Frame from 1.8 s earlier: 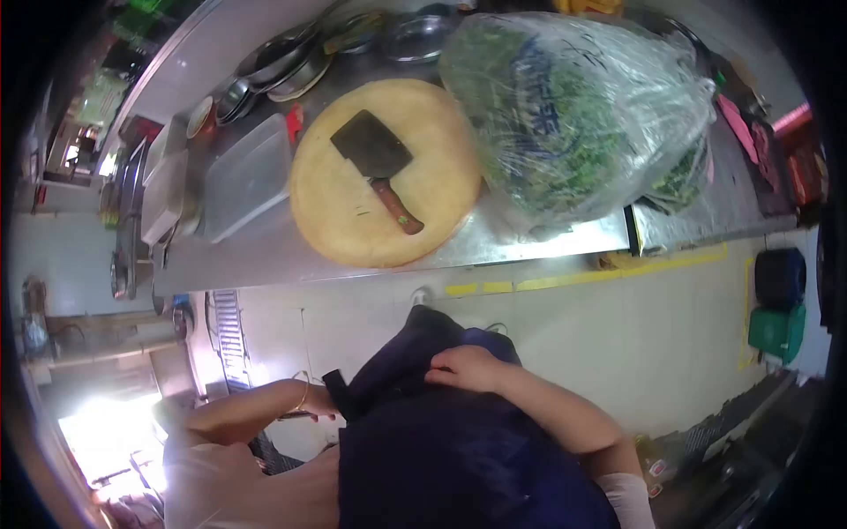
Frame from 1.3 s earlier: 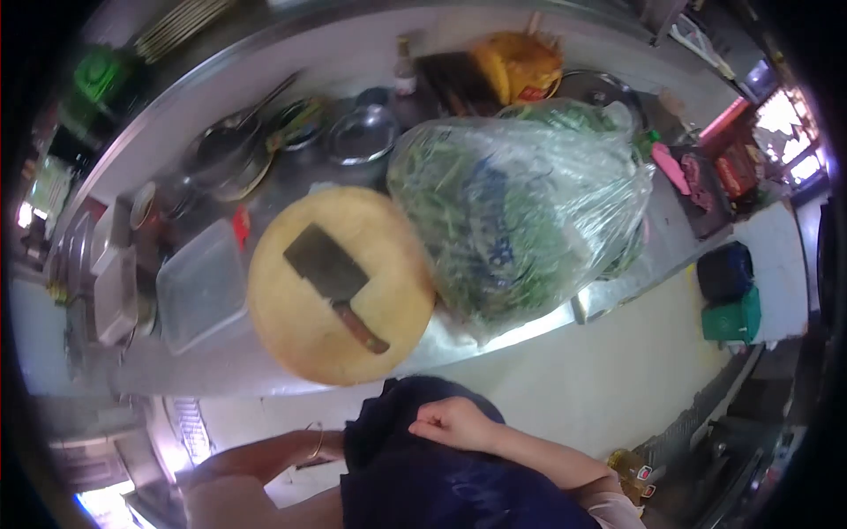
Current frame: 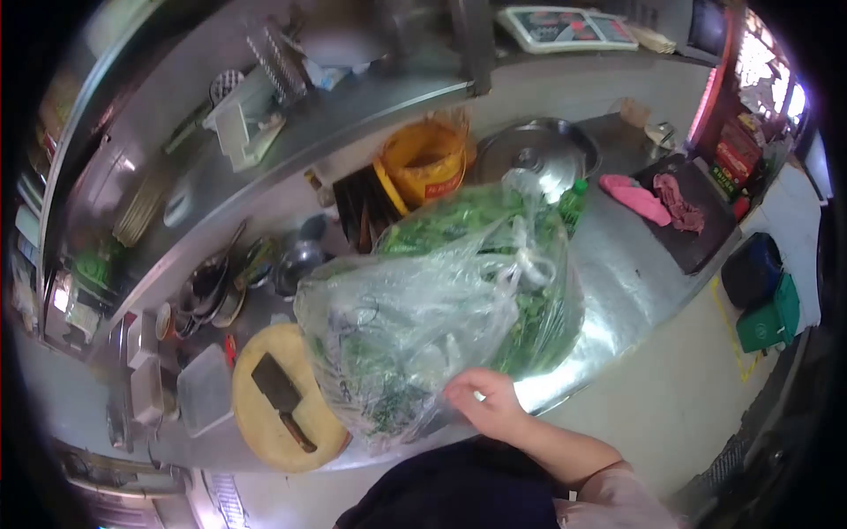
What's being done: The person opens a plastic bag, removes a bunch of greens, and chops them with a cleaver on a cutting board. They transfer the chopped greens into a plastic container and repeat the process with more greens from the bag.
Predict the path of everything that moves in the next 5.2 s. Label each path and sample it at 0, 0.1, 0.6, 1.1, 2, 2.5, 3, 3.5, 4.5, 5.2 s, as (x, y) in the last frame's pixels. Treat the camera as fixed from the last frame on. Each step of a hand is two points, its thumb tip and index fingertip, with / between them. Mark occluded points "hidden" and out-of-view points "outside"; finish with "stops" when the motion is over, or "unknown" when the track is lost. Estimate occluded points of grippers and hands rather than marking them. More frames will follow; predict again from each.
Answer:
large clear plastic bag of greens: (397, 341) (397, 341) (365, 362) (386, 373) (355, 380) (354, 386) (368, 379) (388, 369) (371, 391) (429, 372)
knotted clear bag of leafy greens: (510, 251) (510, 251) (510, 251) (510, 251) (510, 251) (510, 251) (510, 251) (510, 251) (475, 268) (477, 257)
left hand: (369, 476)/(369, 468) (367, 473)/(368, 464) (278, 457)/(275, 442) (346, 407)/(342, 393) (330, 433)/(330, 421) (321, 419)/(319, 413) (315, 444)/(322, 433) (228, 309)/(224, 304) (347, 445)/(336, 430) (444, 426)/(448, 423)
right hand: (450, 394)/(445, 392) (470, 371)/(466, 367) (382, 403)/(376, 391) (405, 481)/(388, 452) (348, 424)/(350, 420) (363, 398)/(370, 388) (425, 330)/(415, 329) (556, 425)/(559, 410) (556, 299)/(576, 286) (548, 230)/(551, 204)

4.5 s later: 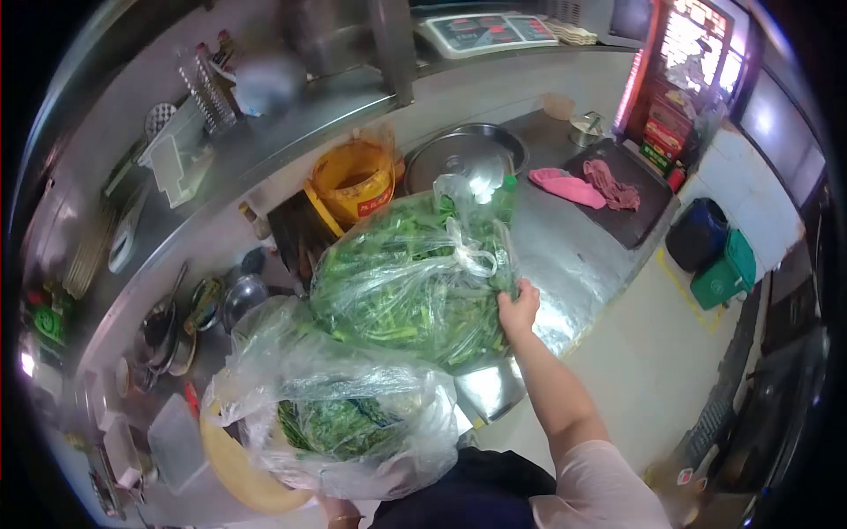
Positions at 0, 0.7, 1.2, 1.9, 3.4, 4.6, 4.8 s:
large clear plastic bag of greens: (337, 417) (390, 388) (330, 398) stops
knotted clear bag of leafy greens: (417, 278) (405, 257) stops
small blue-printed bag of greens: (347, 423) (347, 423) (375, 375) (314, 388) (227, 519) (165, 497) (165, 497)
clear rectangular plastic container: (176, 443) (176, 443) (176, 443) (176, 443) (176, 443) (167, 431) (161, 434)
left hand: (326, 474)/(312, 461) (418, 438)/(421, 434) (321, 525)/(331, 528) (191, 384)/(235, 360) outside/(235, 517) (187, 508)/(179, 506) (180, 490)/(169, 480)
right hand: (503, 294)/(520, 278) (483, 227)/(483, 201) (386, 399)/(358, 339) (340, 355)/(336, 308) (199, 510)/(200, 522) (192, 447)/(187, 440) (196, 442)/(193, 437)

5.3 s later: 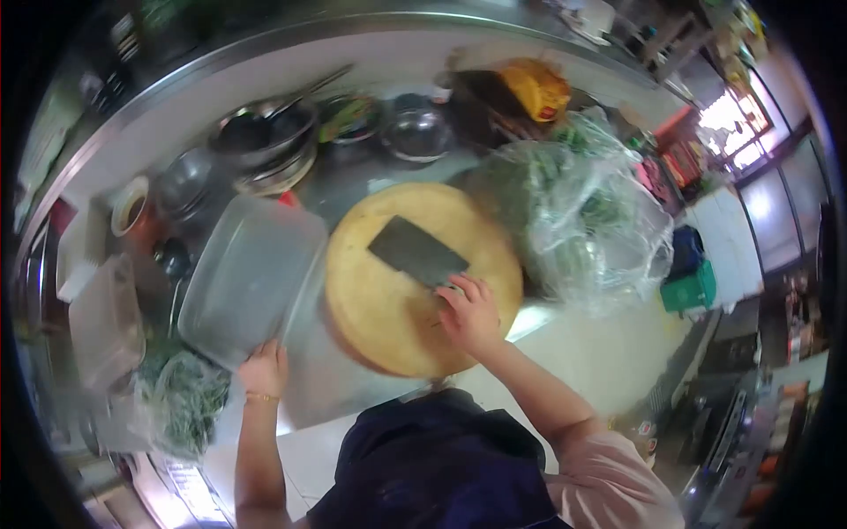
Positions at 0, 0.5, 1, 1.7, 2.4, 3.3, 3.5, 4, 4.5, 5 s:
large clear plastic bag of greens: (582, 225) (581, 230) (561, 238) (567, 230) (612, 245) (570, 230) stops
bunch of long-stemmed greens: (650, 234) (650, 234) (640, 223) (587, 227) (654, 215) (698, 194) (729, 182) (456, 242) (392, 288) (403, 274)
left hand: (279, 351)/(272, 341) (585, 290)/(595, 272) (553, 277)/(555, 267) (577, 292)/(581, 281) (654, 237)/(642, 226) (688, 229)/(679, 198) (706, 203)/(705, 170) (491, 265)/(471, 201) (408, 289)/(407, 264) (419, 284)/(402, 240)
right hand: (441, 315)/(436, 290) (565, 295)/(560, 289) (592, 266)/(597, 231) (543, 273)/(555, 225) (643, 216)/(643, 197) (693, 201)/(686, 169) (739, 196)/(730, 145) (504, 279)/(485, 212) (465, 248)/(453, 241) (553, 233)/(546, 225)

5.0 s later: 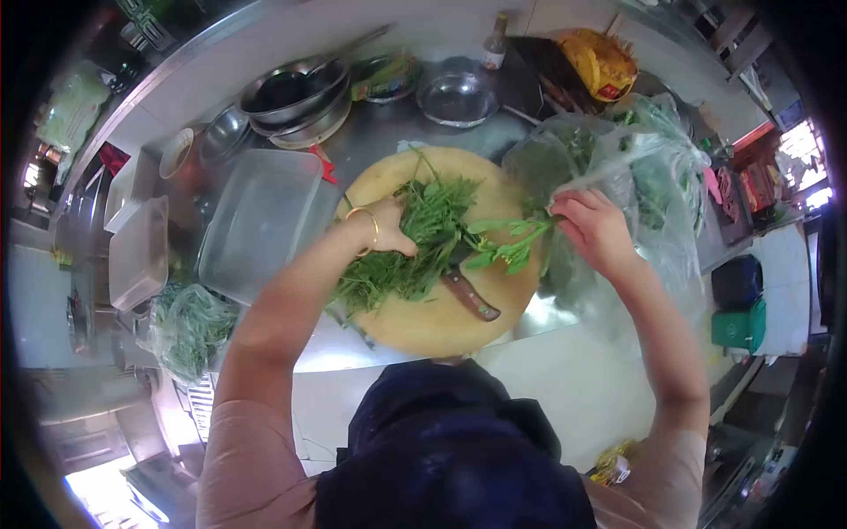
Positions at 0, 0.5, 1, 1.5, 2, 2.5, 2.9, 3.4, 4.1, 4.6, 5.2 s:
cleaver with wooden handle: (453, 270) (453, 270) (453, 270) (453, 270) (453, 270) (453, 270) (453, 270) (423, 223) (548, 292) (516, 216) (489, 221)
bunch of long-stemmed greens: (408, 242) (392, 240) (392, 240) (392, 240) (392, 240) (392, 240) (392, 240) (394, 250) (402, 254) (379, 257) (378, 257)
small light green leafy sprig: (510, 241) (498, 203) (408, 242) (459, 270) (464, 274) (409, 285) (236, 258) stops
left hand: (408, 255)/(406, 206) (430, 191)/(421, 139) (423, 256)/(422, 255) (448, 284)/(449, 264) (447, 294)/(445, 276) (371, 310)/(365, 292) (262, 231)/(257, 210) (424, 275)/(415, 196) (420, 184)/(375, 158) (457, 246)/(453, 210) (455, 246)/(451, 217)
right hand: (565, 224)/(555, 212) (544, 204)/(541, 215) (470, 255)/(462, 248) (475, 262)/(468, 257) (463, 224)/(459, 218) (460, 209)/(458, 204) (462, 270)/(467, 268) (447, 273)/(463, 258) (584, 351)/(583, 325) (545, 282)/(551, 260) (519, 286)/(526, 267)

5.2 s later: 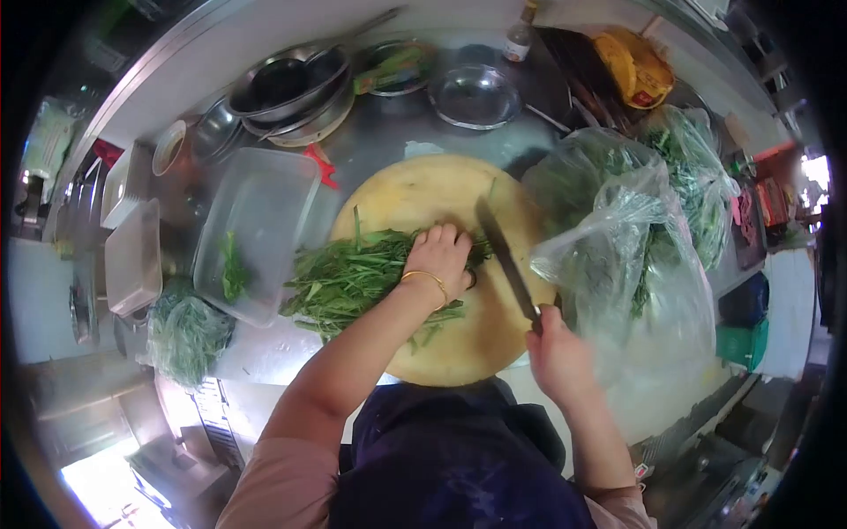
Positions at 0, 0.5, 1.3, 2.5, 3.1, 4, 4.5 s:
cleaver with wooden handle: (506, 261) (531, 278) (366, 288) (543, 349) (474, 310) (480, 257) (428, 265)
bunch of long-stemmed greens: (381, 275) (393, 290) (393, 290) (393, 290) (383, 275) (393, 282) (391, 279)
left hand: (465, 276)/(462, 242) (373, 219)/(352, 210) (334, 226)/(333, 224) (521, 188)/(531, 156) (425, 293)/(403, 222) (429, 305)/(400, 223) (411, 310)/(395, 251)
right hand: (531, 331)/(540, 311) (539, 353)/(550, 327) (402, 316)/(401, 320) (537, 419)/(550, 401) (492, 379)/(503, 356) (499, 338)/(510, 323) (460, 327)/(471, 314)

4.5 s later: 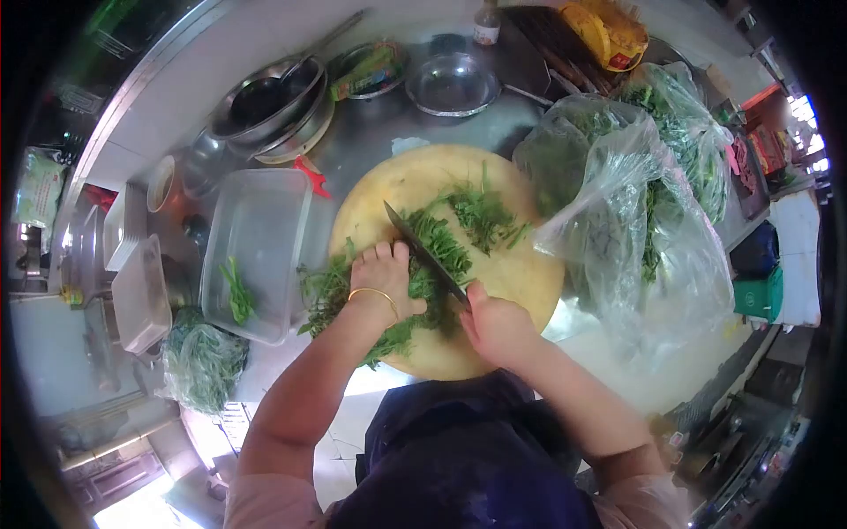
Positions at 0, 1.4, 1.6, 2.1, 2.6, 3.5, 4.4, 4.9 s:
cleaver with wooden handle: (426, 255) (412, 248) (459, 256) (470, 345) (400, 301) (429, 326) (491, 278) (418, 342)
bunch of long-stemmed greens: (394, 278) (426, 255) (428, 263) (429, 252) (433, 249) (440, 258) (426, 260) (423, 267)
left hand: (418, 306)/(394, 249) (423, 303)/(387, 249) (417, 300)/(374, 233) (403, 328)/(360, 275) (399, 327)/(365, 285) (403, 347)/(351, 285) (421, 333)/(384, 294) (405, 361)/(363, 328)
right hand: (469, 316)/(479, 301) (460, 303)/(470, 287) (496, 325)/(506, 309) (513, 404)/(521, 385) (452, 357)/(463, 338) (482, 387)/(491, 367) (519, 361)/(522, 335) (475, 396)/(475, 372)

